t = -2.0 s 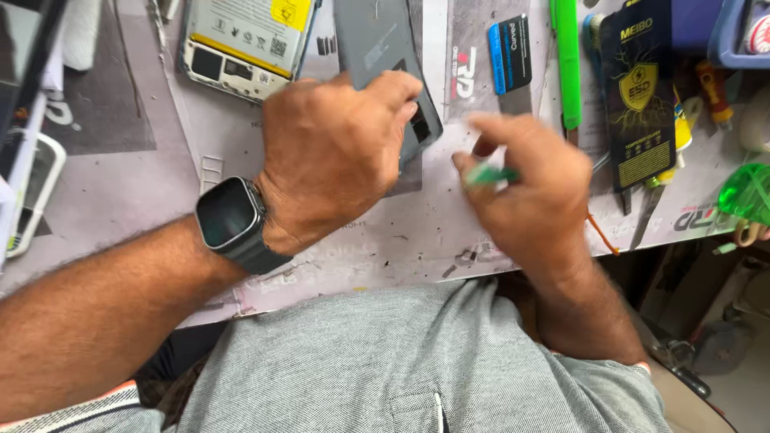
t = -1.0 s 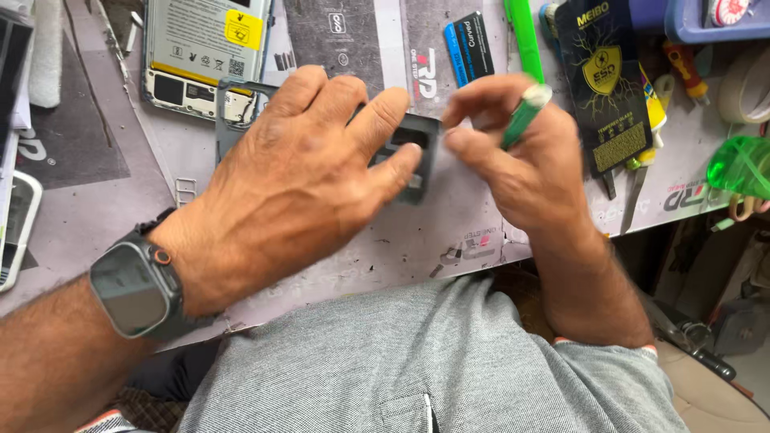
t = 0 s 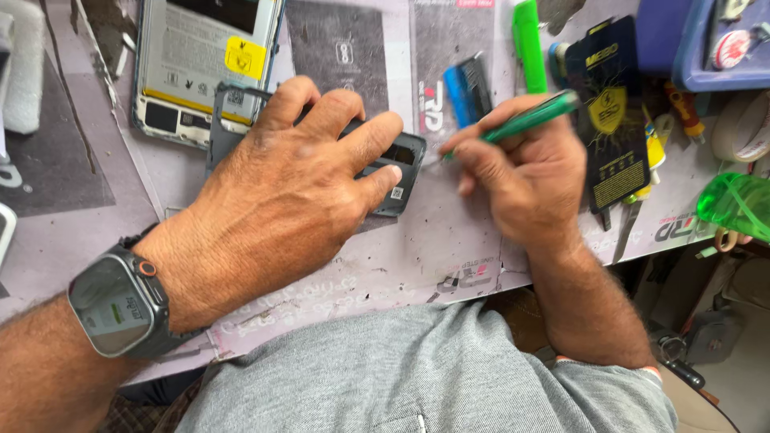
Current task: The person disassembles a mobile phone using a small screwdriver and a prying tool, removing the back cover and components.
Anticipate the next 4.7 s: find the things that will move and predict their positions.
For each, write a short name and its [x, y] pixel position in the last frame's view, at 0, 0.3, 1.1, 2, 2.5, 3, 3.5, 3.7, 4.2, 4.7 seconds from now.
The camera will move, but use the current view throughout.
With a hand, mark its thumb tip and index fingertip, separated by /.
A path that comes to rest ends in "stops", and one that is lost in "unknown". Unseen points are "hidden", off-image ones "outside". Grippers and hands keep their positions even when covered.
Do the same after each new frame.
gray phone back cover: [315, 152] [319, 146] [318, 143] [342, 185] [337, 196] stops
small green screwdriver: [505, 129] [498, 138] [488, 146] [494, 192] [487, 185] [487, 188] [476, 218] [479, 216] [472, 223] [458, 238]
left hand: [363, 197]/[387, 168] [360, 193]/[389, 167] [361, 187]/[383, 164] [368, 195]/[395, 154] [373, 204]/[383, 165] stops
right hand: [470, 144]/[489, 119] [466, 153]/[484, 128] [449, 168]/[467, 149] [462, 191]/[490, 172] [457, 184]/[486, 168] [454, 188]/[485, 173] [444, 198]/[477, 188] [440, 201]/[476, 188] [443, 201]/[475, 186] [422, 217]/[455, 211]

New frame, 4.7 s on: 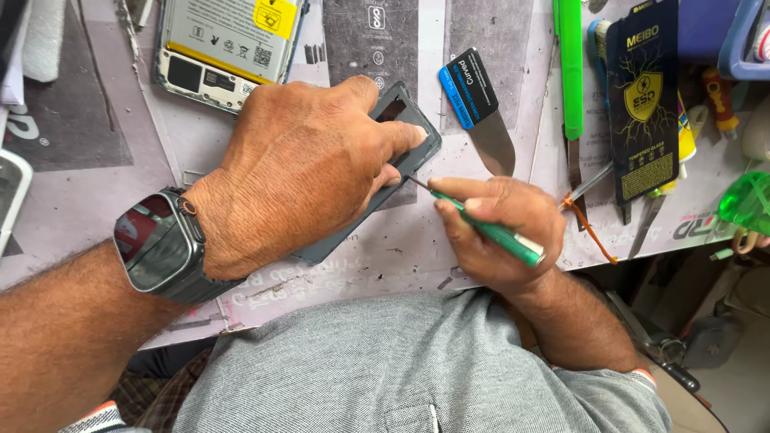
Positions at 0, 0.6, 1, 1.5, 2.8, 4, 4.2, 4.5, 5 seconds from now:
gray phone back cover: [357, 172] [357, 176] [359, 175] [360, 172] [369, 332] [345, 166] [344, 170] stops
small green screwdriver: [481, 223] [506, 166] [506, 174] [499, 180] [448, 328] [407, 217] [463, 235] [463, 237] [471, 246]
left hand: [394, 185]/[409, 138] [396, 191]/[407, 143] [400, 189]/[407, 144] [398, 182]/[405, 143] [395, 327]/[407, 300] [375, 166]/[405, 141] [382, 167]/[403, 142] [385, 174]/[415, 134] [382, 172]/[406, 140]
right hand: [444, 199]/[482, 194] [474, 164]/[508, 154] [469, 173]/[504, 161] [462, 174]/[497, 162] [425, 328]/[439, 320] [422, 176]/[415, 165] [445, 200]/[460, 193] [423, 204]/[436, 187] [452, 251]/[449, 234]

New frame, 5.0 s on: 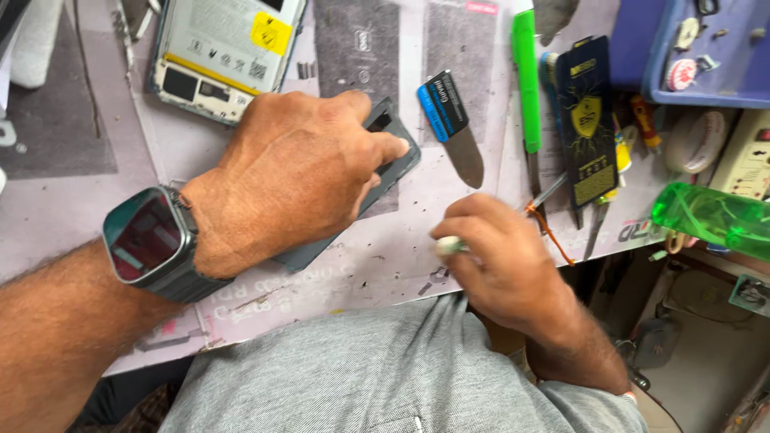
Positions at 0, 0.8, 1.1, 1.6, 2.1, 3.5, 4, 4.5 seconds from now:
gray phone back cover: [340, 183] [348, 183] [344, 182] [344, 180] [343, 179] [338, 182] [334, 179] [335, 198]
small green screwdriver: [457, 245] [497, 212] [501, 171] [486, 172] [479, 186] hidden hidden hidden
left hand: [373, 181]/[393, 151] [388, 184]/[401, 143] [375, 191]/[389, 150] [379, 193]/[391, 151] [379, 191]/[392, 147] [374, 192]/[400, 143] [368, 187]/[389, 142] [375, 202]/[402, 155]
right hand: [440, 252]/[437, 236] [444, 235]/[452, 219] [454, 180]/[469, 165] [440, 174]/[457, 160] [432, 183]/[451, 172] unknown

